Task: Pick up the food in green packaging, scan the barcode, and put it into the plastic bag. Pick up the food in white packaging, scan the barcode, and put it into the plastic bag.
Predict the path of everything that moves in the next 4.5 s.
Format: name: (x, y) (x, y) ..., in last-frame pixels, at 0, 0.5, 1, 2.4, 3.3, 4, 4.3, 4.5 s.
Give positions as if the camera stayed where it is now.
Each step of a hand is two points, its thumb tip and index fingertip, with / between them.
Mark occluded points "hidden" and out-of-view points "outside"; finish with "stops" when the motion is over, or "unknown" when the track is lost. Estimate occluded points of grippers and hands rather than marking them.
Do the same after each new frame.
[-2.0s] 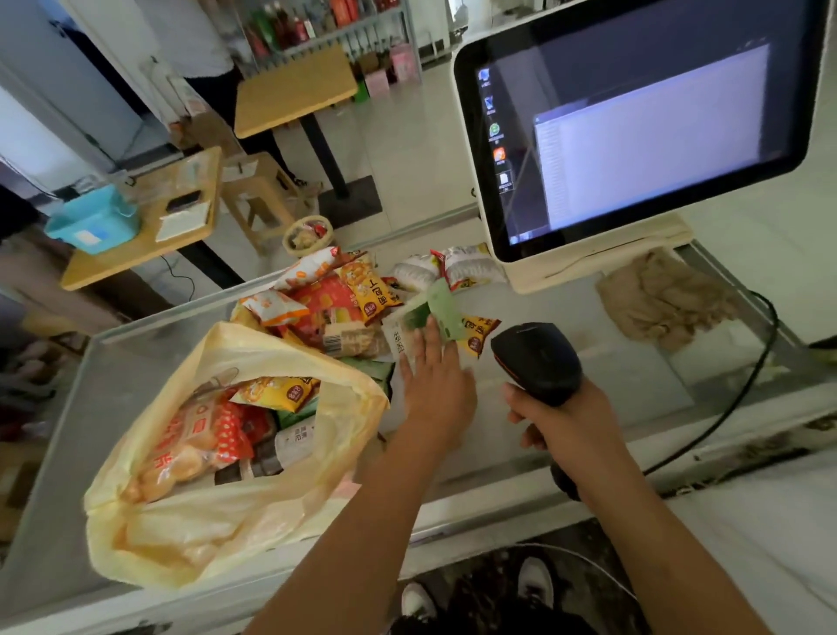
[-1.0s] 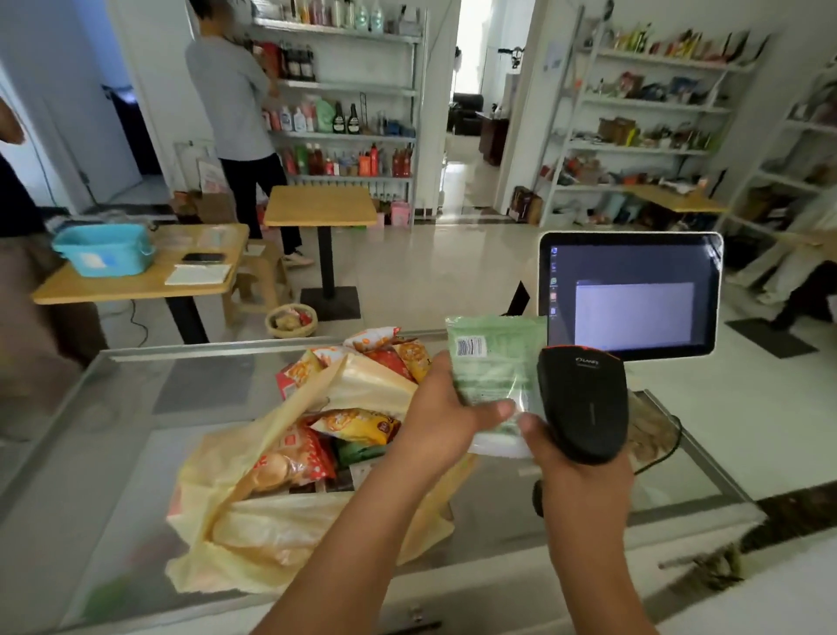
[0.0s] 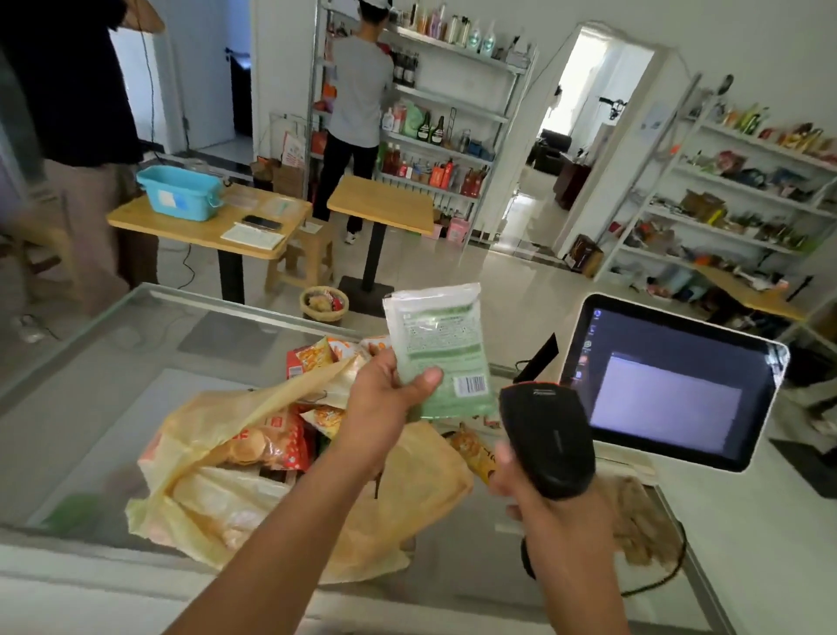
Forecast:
black barcode scanner: (547, 436) (490, 460) (492, 470) (487, 416) (535, 448) (468, 396) (509, 368) (546, 360)
yellow plastic bag: (288, 478) (288, 478) (288, 478) (316, 464) (311, 491) stops
flat green and white pouch: (439, 351) (419, 340) (421, 346) (372, 480) (361, 477) stops
white and orange snack packet: hidden hidden hidden hidden hidden (319, 355) (389, 336) (456, 345)
left hand: (438, 374)/(440, 352) (414, 365)/(411, 341) (414, 367)/(410, 341) (352, 505)/(387, 465) (414, 347)/(420, 340) (364, 354)/(367, 341) (367, 303)/(368, 306) (422, 304)/(428, 309)
right hand: (491, 448)/(505, 449) (433, 483)/(464, 481) (440, 502)/(456, 501) (448, 442)/(462, 423) (499, 459)/(506, 459) (440, 416)/(447, 425) (476, 378)/(489, 367) (503, 368)/(520, 354)

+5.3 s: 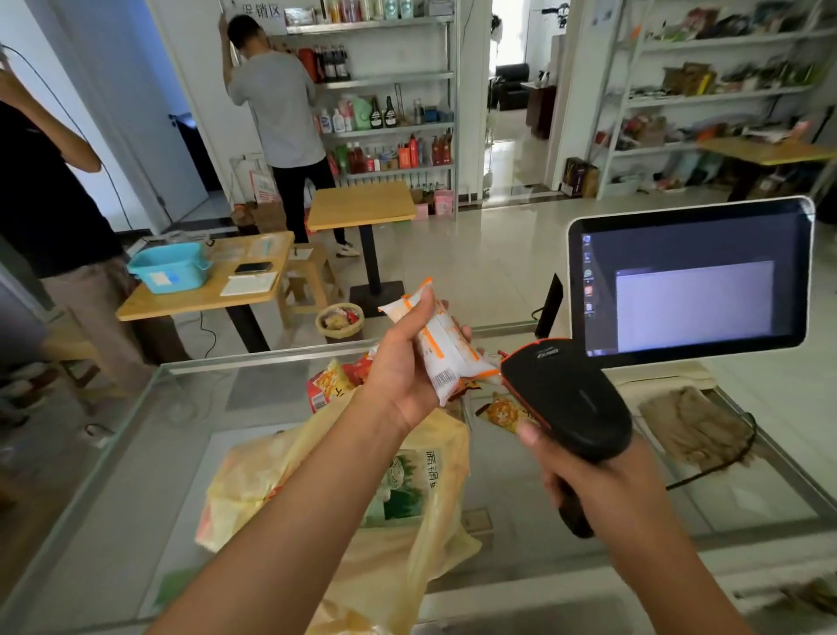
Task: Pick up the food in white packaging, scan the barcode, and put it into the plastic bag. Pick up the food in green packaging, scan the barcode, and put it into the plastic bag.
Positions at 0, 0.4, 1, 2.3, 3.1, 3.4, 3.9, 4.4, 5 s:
black barcode scanner: (566, 398) (490, 444) (495, 444) (489, 440) (481, 366) (487, 358) (496, 316) (484, 303) (463, 362)
yellow plastic bag: (353, 511) (353, 511) (353, 511) (353, 511) (353, 480) (356, 480) (348, 467) (334, 454) (329, 467)
white and orange snack packet: (438, 343) (420, 329) (415, 325) (353, 359) (409, 417) (419, 434) (367, 408) stops
left hand: (440, 295)/(453, 310) (445, 303)/(436, 302) (440, 309)/(430, 301) (374, 369)/(357, 335) (396, 436)/(403, 389) (405, 447)/(419, 414) (182, 425)/(188, 419) (174, 362)/(187, 346) (287, 486)/(315, 470)
right hand: (521, 430)/(548, 471) (452, 486)/(480, 471) (469, 494)/(489, 483) (451, 470)/(470, 454) (447, 404)/(466, 374) (458, 399)/(471, 370) (468, 358)/(478, 335) (458, 351)/(461, 337) (444, 404)/(448, 378)

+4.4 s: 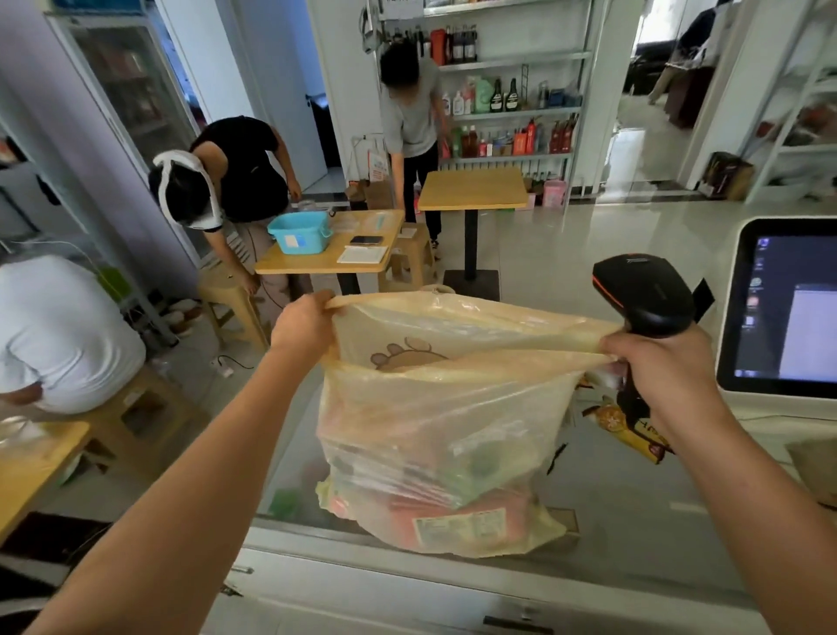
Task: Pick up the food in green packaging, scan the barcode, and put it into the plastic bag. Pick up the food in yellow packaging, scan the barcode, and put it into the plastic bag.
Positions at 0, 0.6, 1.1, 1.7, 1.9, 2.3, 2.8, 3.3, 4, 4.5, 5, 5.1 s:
black barcode scanner: (643, 295) (605, 353) (757, 426) (739, 471) (784, 452) (825, 434) (812, 449) (824, 502) (832, 501) outside (660, 335) (637, 333)
yellow plastic bag: (445, 419) (446, 428) (432, 412) (432, 412) (432, 412) (432, 412) (432, 412) (432, 412) (432, 412) (432, 412) (461, 448) (459, 438)
green snack packet: hidden hidden (561, 441) (641, 438) (671, 438) (744, 424) (696, 421) (672, 398) (669, 398) (691, 383) (463, 304) (466, 346)
left hand: (326, 310)/(335, 298) (433, 430)/(457, 423) (653, 481)/(682, 471) (577, 457)/(573, 430) (701, 410)/(651, 398) (702, 356)/(729, 392) (685, 371)/(713, 398) (707, 354)/(663, 374) (701, 354)/(662, 380) (719, 327)/(676, 362) (477, 289)/(461, 284) (484, 355)/(469, 327)
right hand: (603, 340)/(610, 326) (577, 390)/(586, 366) (712, 442)/(721, 449) (706, 487)/(721, 506) (739, 462)/(754, 456) (765, 446)/(782, 431) (763, 473)/(771, 450) (776, 536)/(816, 537) (785, 532)/(825, 539) (794, 519)/(836, 535) (614, 367)/(624, 354) (596, 366)/(603, 353)

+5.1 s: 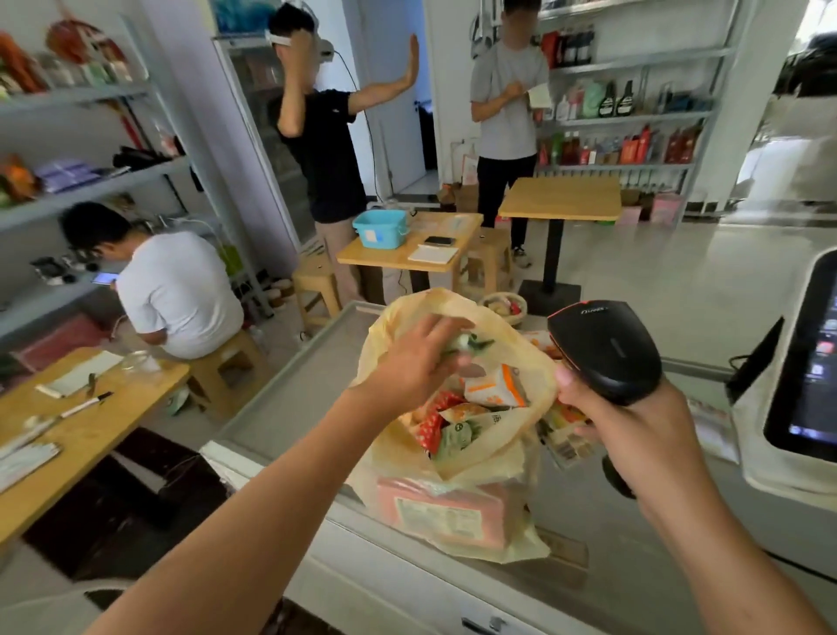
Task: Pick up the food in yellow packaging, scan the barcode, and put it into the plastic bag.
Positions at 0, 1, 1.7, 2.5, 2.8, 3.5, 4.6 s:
black barcode scanner: (605, 350) outside outside outside outside outside (582, 386)
yellow plastic bag: (451, 432) (435, 411) (435, 411) (435, 411) (435, 411) (435, 411) (440, 424)
green snack packet: (460, 343) (432, 386) stops
yellow snack packet: hidden (695, 490) (699, 463) (706, 376) (717, 380) (731, 372) (431, 439)
left hand: (473, 353)/(469, 326) (681, 467)/(707, 469) (723, 434)/(708, 436) (718, 352)/(743, 350) (724, 361)/(732, 344) (723, 349)/(744, 337) (483, 378)/(492, 369)
right hand: (554, 375)/(572, 366) (796, 510)/(799, 511) (821, 615)/(821, 625) (758, 567)/(797, 593) (771, 573)/(820, 616) (791, 584)/(823, 606) (530, 409)/(552, 394)

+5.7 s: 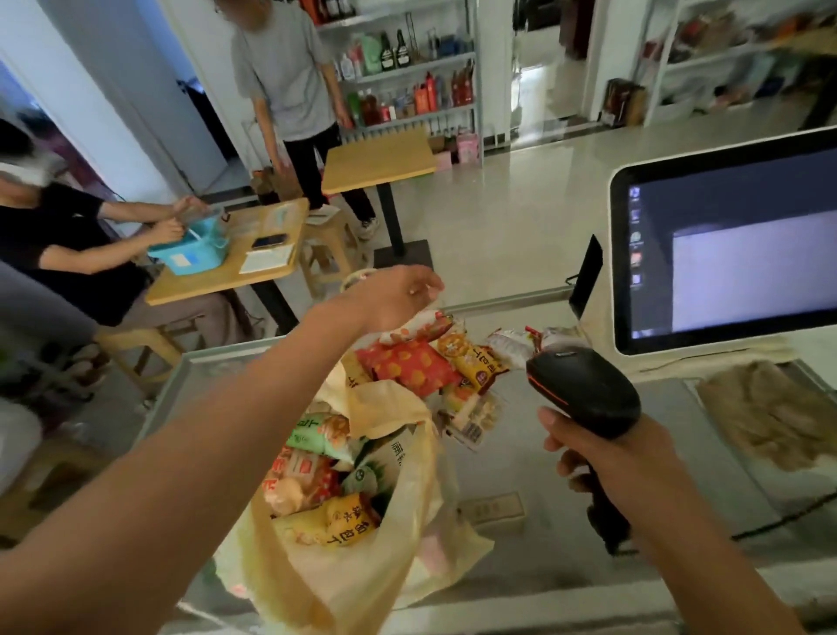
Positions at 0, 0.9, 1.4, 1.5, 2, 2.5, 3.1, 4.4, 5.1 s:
black barcode scanner: (583, 390) (509, 333) (557, 411) (563, 403) (565, 404) (592, 416) (628, 431) (676, 453) (550, 503)
yellow snack packet: (469, 357) (469, 357) (469, 357) (469, 357) (469, 357) (469, 357) (469, 357) (526, 369) (433, 333)
white and orange snack packet: (418, 326) (482, 369) (516, 393) (521, 385) (541, 347) stops
small red packet: hidden hidden (404, 337) (404, 337) (407, 344) (491, 354) (513, 350) hidden hidden
yellow snack packet: hidden (399, 330) (399, 330) (399, 330) (421, 372) (438, 405) (446, 371) stops
silver-white snack packet: (511, 346) (532, 399) (547, 437) (548, 436) (551, 430) (607, 483) stops
silver-white snack packet: (562, 339) (571, 349) (626, 425) (665, 445) stops
left hand: (435, 291)/(441, 288) (469, 338)/(454, 319) (518, 398)/(527, 375) (511, 347)/(510, 338) (428, 360)/(399, 343) (491, 373)/(480, 351) (511, 412)/(546, 368) (535, 365)/(507, 362) (433, 311)/(465, 332)
right hand: (540, 418)/(549, 419) (499, 352)/(509, 342) (541, 427)/(562, 434) (546, 425)/(568, 431) (556, 434)/(580, 418) (572, 429)/(593, 443) (602, 461)/(627, 455) (628, 477)/(634, 491) (483, 558)/(520, 565)

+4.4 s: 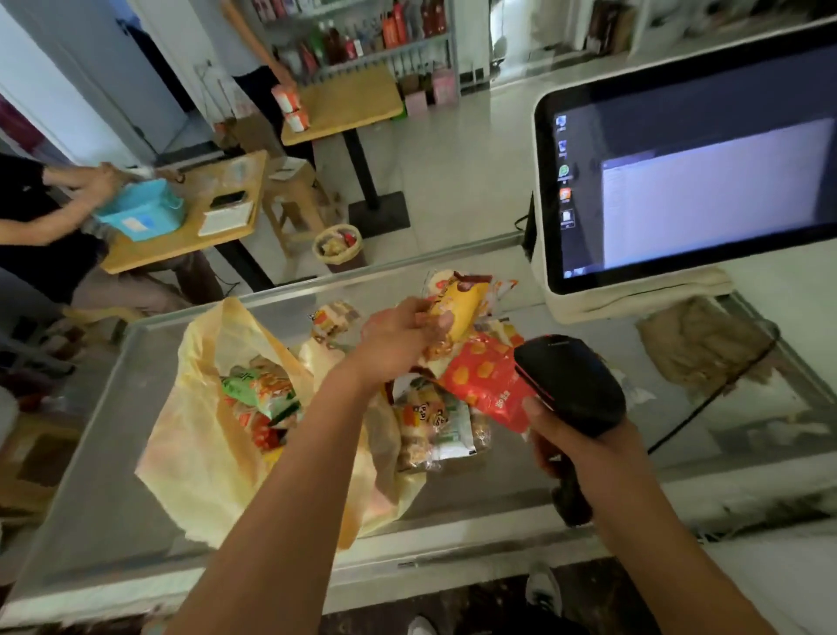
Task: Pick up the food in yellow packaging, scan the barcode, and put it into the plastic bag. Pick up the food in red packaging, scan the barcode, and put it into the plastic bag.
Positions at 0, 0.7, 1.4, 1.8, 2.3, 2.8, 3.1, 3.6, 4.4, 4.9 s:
black barcode scanner: (570, 384) (407, 433) (469, 308) (445, 320) (354, 423) (358, 444) (374, 414) (362, 365) (371, 331) (394, 342)
yellow plastic bag: (262, 426) (262, 426) (262, 426) (262, 426) (262, 426) (262, 426) (262, 426) (285, 436) (265, 447) (257, 454)
yellow snack packet: (455, 314) (373, 273) (390, 311) (346, 300) (312, 291) (312, 295) (291, 295) (238, 378) (335, 393) (316, 394)
left hand: (456, 309)/(437, 308) (331, 258)/(376, 278) (376, 315)/(405, 307) (320, 305)/(339, 302) (295, 287)/(306, 287) (297, 290)/(308, 291) (280, 293)/(287, 286) (239, 406)/(227, 376) (315, 403)/(306, 368) (299, 380)/(311, 373)
right hand: (525, 408)/(531, 421) (342, 487)/(392, 491) (405, 351)/(445, 307) (375, 364)/(418, 339) (297, 474)/(322, 441) (309, 498)/(325, 481) (309, 473)/(352, 455) (345, 416)/(351, 388) (343, 377)/(363, 338) (368, 382)/(378, 358)

